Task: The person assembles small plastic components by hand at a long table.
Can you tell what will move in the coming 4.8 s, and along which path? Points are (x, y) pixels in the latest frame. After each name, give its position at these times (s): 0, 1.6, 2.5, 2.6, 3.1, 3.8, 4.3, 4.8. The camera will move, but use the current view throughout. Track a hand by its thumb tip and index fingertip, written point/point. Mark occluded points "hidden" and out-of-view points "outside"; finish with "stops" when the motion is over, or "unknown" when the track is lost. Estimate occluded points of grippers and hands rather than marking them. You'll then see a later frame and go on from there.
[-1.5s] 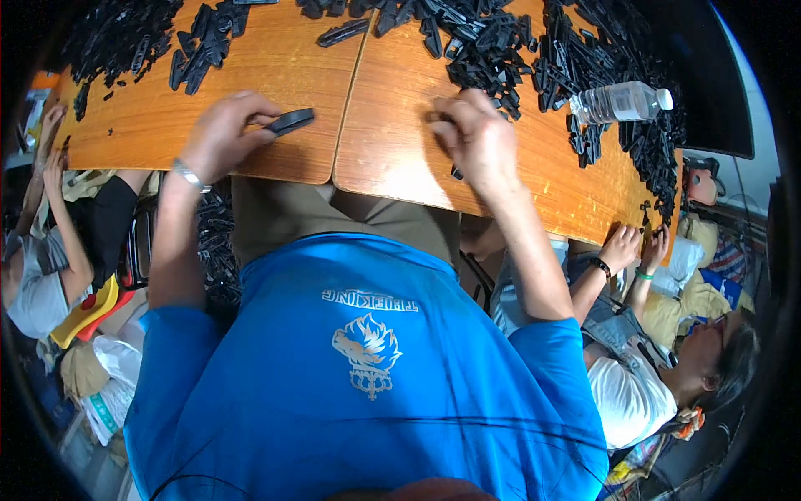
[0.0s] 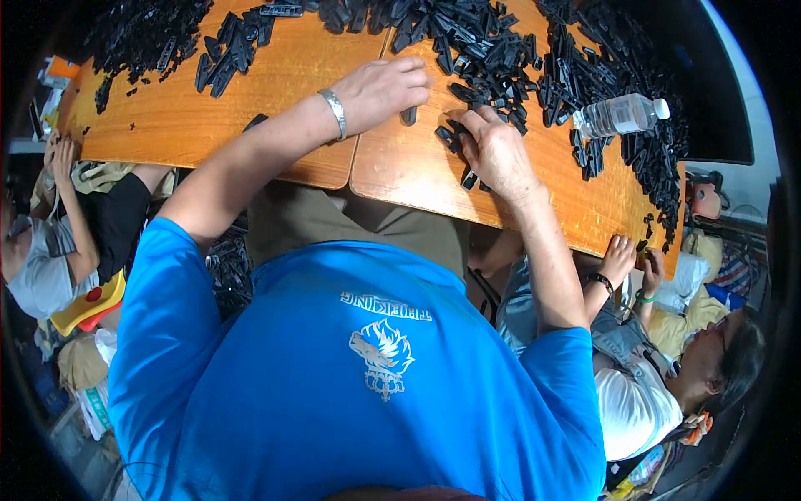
black plastic clip: (409, 113) (345, 110) stops
black plastic clip: hidden hidden (402, 53) (402, 63) (400, 79) (368, 108) stops
black plastic clip: hidden hidden hidden hidden hidden hidden (416, 52) (415, 71)
small black clip lever: hidden hidden (444, 117) (441, 115) (428, 90) hidden hidden hidden
left hand: (410, 97)/(431, 91) (395, 48)/(387, 36) (389, 59)/(379, 49) (392, 71)/(386, 61) (390, 91)/(389, 79) (391, 65)/(401, 53) (411, 52)/(398, 49) (404, 63)/(418, 53)
right hand: (465, 138)/(458, 120) (458, 100)/(466, 90) (469, 122)/(456, 102) (445, 128)/(452, 111) (432, 100)/(439, 86) (441, 149)/(452, 135) (431, 124)/(441, 114) (442, 117)/(448, 104)

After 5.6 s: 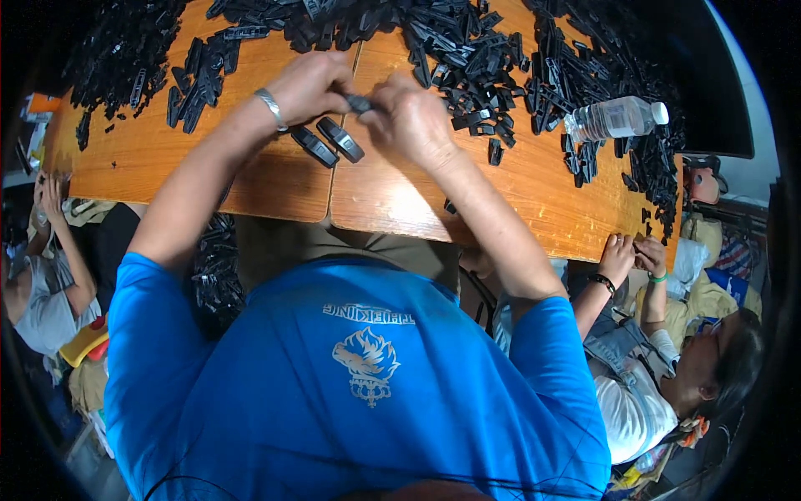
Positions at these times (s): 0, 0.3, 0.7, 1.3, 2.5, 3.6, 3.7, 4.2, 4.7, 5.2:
black plastic clip: (357, 103) (339, 136) stops
black plastic clip: hidden hidden hidden (370, 87) (361, 129) stops
black plastic clip: hidden hidden hidden hidden hidden (391, 84) (392, 84) (390, 80) (375, 117) (375, 117)
small black clip lever: hidden (447, 103) (449, 108) (421, 112) hidden hidden hidden hidden hidden hidden
left hand: (345, 103)/(348, 89) (375, 74)/(393, 61) (414, 68)/(419, 63) (366, 87)/(367, 69) (420, 45)/(434, 29) (376, 87)/(372, 76) (377, 89)/(374, 78) (379, 88)/(375, 76) (407, 50)/(391, 31) (404, 72)/(384, 60)
right hand: (366, 118)/(374, 108) (448, 110)/(447, 95) (449, 113)/(448, 98) (422, 123)/(430, 108) (440, 77)/(433, 68) (425, 108)/(430, 91) (422, 97)/(431, 80) (406, 92)/(408, 77) (460, 97)/(467, 85) (453, 122)/(464, 101)

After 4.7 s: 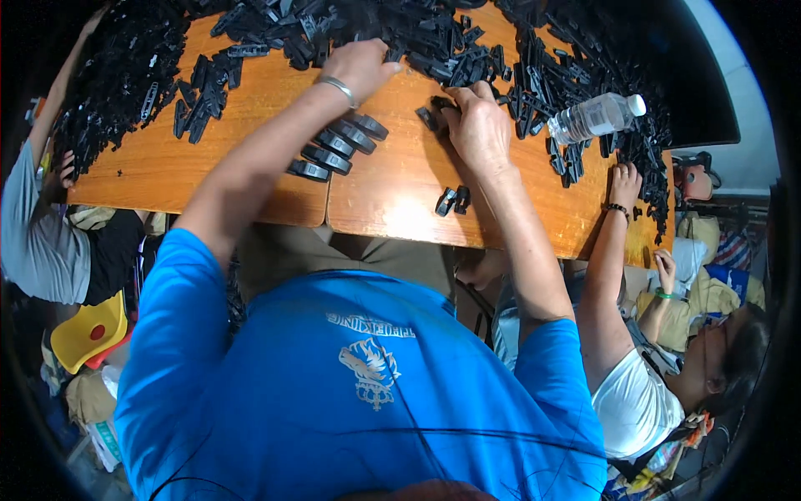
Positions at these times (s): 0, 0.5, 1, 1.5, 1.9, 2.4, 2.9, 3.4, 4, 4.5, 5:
black plastic clip: (309, 170) (309, 170) (309, 170) (309, 170) (309, 170) (309, 170) (309, 170) (311, 174) (237, 202) hidden hidden
black plastic clip: (327, 158) (327, 158) (327, 158) (327, 158) (327, 158) (327, 158) (327, 158) (328, 160) (249, 190) hidden hidden
black plastic clip: (334, 143) (334, 143) (334, 143) (334, 143) (334, 143) (334, 143) (334, 143) (334, 146) (250, 178) hidden hidden
black plastic clip: (354, 137) (354, 137) (354, 137) (354, 137) (354, 137) (354, 137) (354, 137) (352, 138) (264, 164) hidden hidden
black plastic clip: (367, 125) (367, 125) (367, 125) (367, 125) (367, 125) (367, 125) (367, 125) (360, 129) (268, 151) hidden hidden
black plastic clip: hidden (385, 71) (393, 91) (381, 93) (393, 96) (399, 92) (399, 109) (369, 119) (273, 137) hidden hidden
small black clip lever: hidden hidden (412, 119) (405, 91) (410, 92) hidden hidden hidden hidden hidden hidden
left hand: (396, 68)/(381, 51) (394, 89)/(375, 78) (375, 87)/(386, 77) (374, 98)/(372, 86) (380, 101)/(377, 92) (386, 99)/(381, 90) (382, 101)/(378, 99) (332, 192)/(310, 120) (261, 207)/(240, 160) (165, 204)/(157, 187) (274, 61)/(256, 38)
right hand: (446, 109)/(452, 98) (441, 133)/(450, 114) (412, 130)/(419, 113) (403, 100)/(408, 82) (415, 99)/(417, 85) (419, 98)/(421, 85) (404, 116)/(412, 103) (368, 184)/(369, 106) (284, 194)/(268, 135) (237, 269)/(205, 235) (382, 209)/(378, 186)

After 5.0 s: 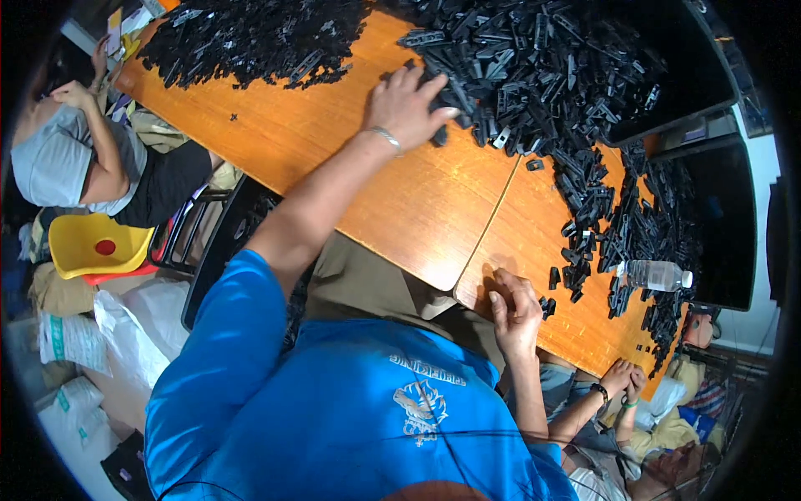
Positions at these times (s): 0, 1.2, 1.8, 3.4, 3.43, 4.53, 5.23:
black plastic clip: hidden hidden hidden (419, 196) (419, 197) (420, 227) (414, 230)
small black clip lever: hidden hidden hidden hidden hidden (447, 266) (444, 231)
left hand: (452, 111)/(440, 76) (422, 94)/(415, 75) (428, 155)/(430, 131) (422, 226)/(417, 217) (422, 227)/(419, 217) (438, 264)/(434, 263) (414, 239)/(409, 228)
right hand: (494, 293)/(501, 274) (572, 293)/(588, 284) (525, 233)/(532, 221) (497, 240)/(503, 237) (497, 240)/(503, 238) (446, 241)/(438, 256) (444, 246)/(447, 227)

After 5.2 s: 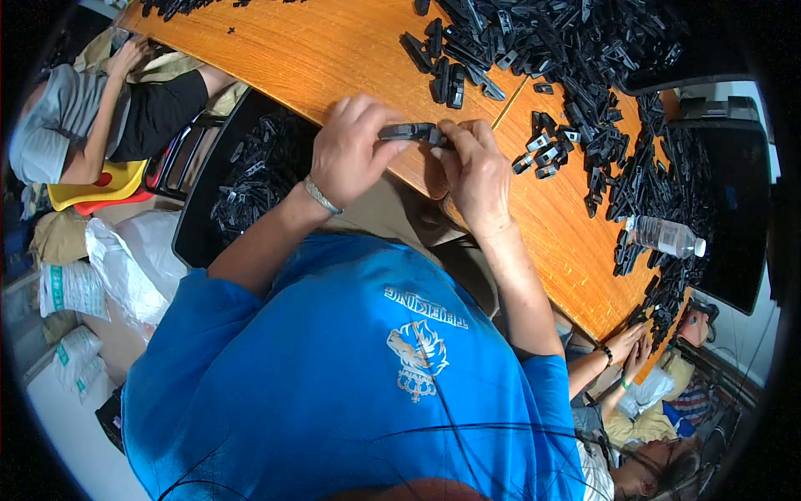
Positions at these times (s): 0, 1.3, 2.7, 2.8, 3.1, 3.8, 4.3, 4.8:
black plastic clip: (441, 80) (439, 81) (428, 128) (428, 128) (421, 120) hidden hidden hidden
black plastic clip: (456, 85) (456, 85) (456, 85) (456, 85) (456, 85) (460, 96) (453, 120) (441, 118)
small black clip lever: hidden hidden hidden hidden hidden (543, 157) (521, 146) (471, 123)
left hand: (405, 140)/(400, 128) (405, 87)/(426, 77) (415, 132)/(416, 120) (417, 132)/(418, 120) (410, 126)/(409, 114) (447, 95)/(463, 79) (447, 127)/(450, 112) (432, 123)/(433, 110)
right hand: (438, 151)/(442, 131) (511, 143)/(510, 127) (461, 149)/(466, 135) (461, 147)/(466, 134) (438, 133)/(435, 114) (548, 167)/(547, 149) (521, 158)/(529, 143) (475, 134)/(477, 118)

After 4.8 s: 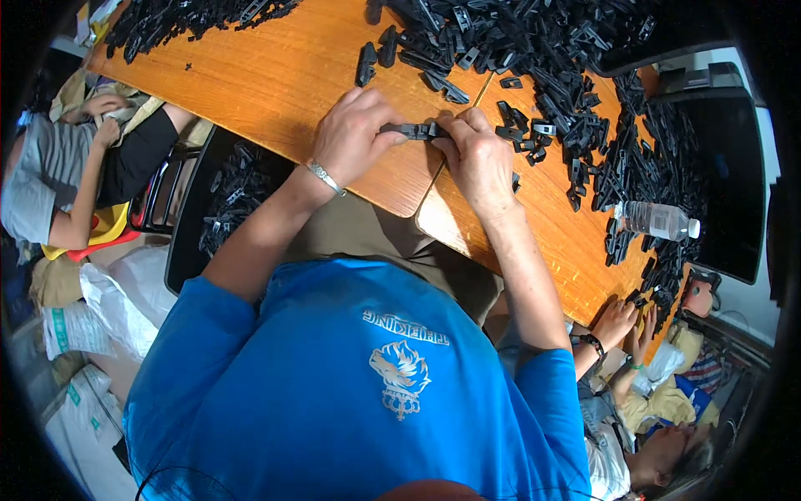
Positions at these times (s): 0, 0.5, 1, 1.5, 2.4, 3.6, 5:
black plastic clip: (447, 88) (447, 88) (447, 88) (450, 98) (423, 125) hidden hidden
black plastic clip: (365, 64) (365, 64) (365, 64) (365, 64) (365, 64) (365, 64) (384, 125)
small black clip lever: hidden hidden hidden (470, 132) (454, 157) hidden hidden
small black clip lever: hidden hidden hidden hidden hidden (514, 186) (420, 122)
left hand: (395, 136)/(394, 122) (393, 132)/(392, 119) (407, 97)/(427, 81) (438, 97)/(444, 93) (405, 126)/(407, 111) (305, 110)/(318, 93) (377, 125)/(376, 114)
right hand: (441, 142)/(441, 124) (413, 139)/(416, 124) (514, 137)/(510, 124) (458, 142)/(474, 149) (462, 162)/(449, 149) (504, 190)/(515, 178) (420, 133)/(425, 115)

